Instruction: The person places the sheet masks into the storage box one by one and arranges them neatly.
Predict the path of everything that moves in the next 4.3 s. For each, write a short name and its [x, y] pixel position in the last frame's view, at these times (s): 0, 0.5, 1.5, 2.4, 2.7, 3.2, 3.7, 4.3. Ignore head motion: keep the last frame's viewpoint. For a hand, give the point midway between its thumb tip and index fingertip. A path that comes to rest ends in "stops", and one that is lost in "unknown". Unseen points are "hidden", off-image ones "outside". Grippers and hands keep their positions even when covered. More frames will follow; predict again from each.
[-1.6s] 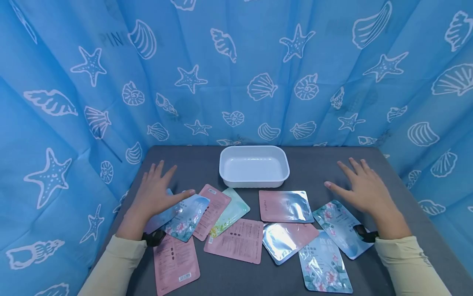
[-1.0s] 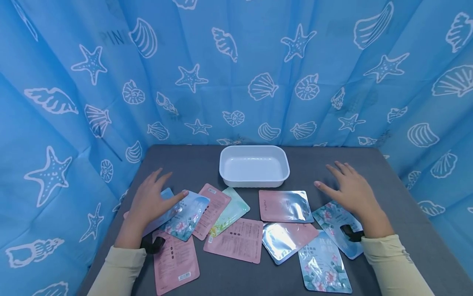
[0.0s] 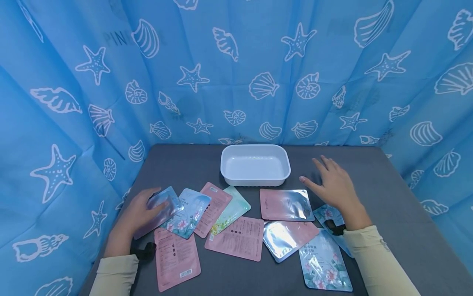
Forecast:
left hand: [168, 195] [165, 197] [166, 198] [167, 201] [167, 202] [170, 204] stops
right hand: [312, 169] [303, 167] [283, 167] [274, 163] [274, 163] unknown

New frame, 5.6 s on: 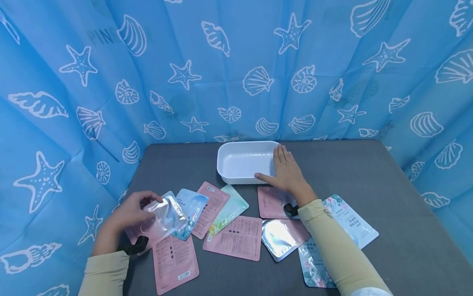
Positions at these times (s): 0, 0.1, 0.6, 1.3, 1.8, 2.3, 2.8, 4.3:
pink and silver gradient sheet mask packet: [157, 222] [157, 223] [160, 221] [174, 200] [182, 189] [194, 181] [205, 174] [215, 171]
left hand: [163, 209] [163, 210] [167, 207] [177, 188] [181, 178] [192, 171] [201, 166] [206, 165]

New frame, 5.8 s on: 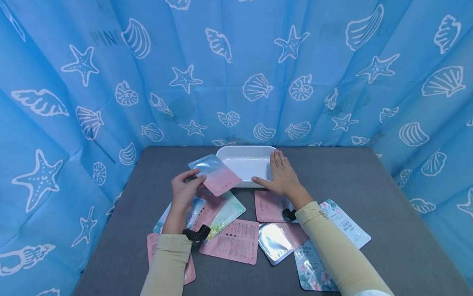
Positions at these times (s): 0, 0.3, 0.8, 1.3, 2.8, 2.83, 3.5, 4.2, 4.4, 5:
pink and silver gradient sheet mask packet: [216, 174] [214, 173] [216, 170] [225, 167] [245, 169] stops
left hand: [208, 174] [206, 171] [208, 169] [220, 173] [197, 179] [196, 179] [182, 193] [180, 202] [181, 203] [185, 205]

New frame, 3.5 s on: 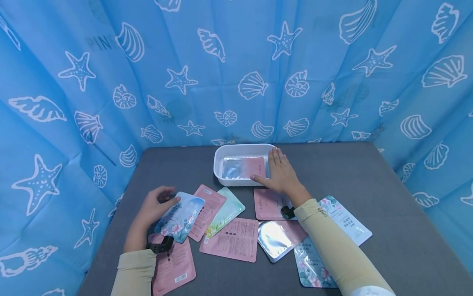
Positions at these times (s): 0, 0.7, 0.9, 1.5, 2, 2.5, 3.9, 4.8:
left hand: [181, 193] [179, 201] [181, 203] [184, 205] [186, 206] [186, 208] [183, 209] [185, 202]

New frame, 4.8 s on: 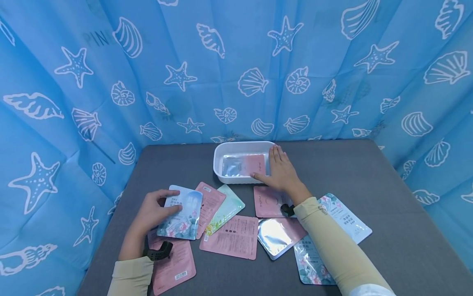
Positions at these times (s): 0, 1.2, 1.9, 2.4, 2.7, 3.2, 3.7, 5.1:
blue floral sheet mask packet: [180, 212] [191, 192] [202, 182] [205, 175] [208, 176] [213, 173] [214, 171] [227, 166]
left hand: [184, 200] [191, 181] [200, 171] [201, 165] [204, 165] [205, 166] [207, 168] [223, 173]

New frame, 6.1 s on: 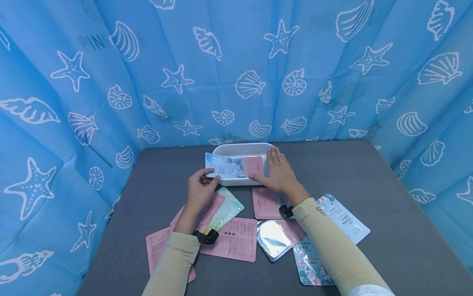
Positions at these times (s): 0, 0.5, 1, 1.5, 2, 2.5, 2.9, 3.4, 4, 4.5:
blue floral sheet mask packet: [225, 167] [230, 166] [238, 167] stops
left hand: [222, 174] [218, 173] [220, 175] [214, 180] [203, 187] [205, 200] [206, 201] [207, 201] [204, 196] [201, 196]

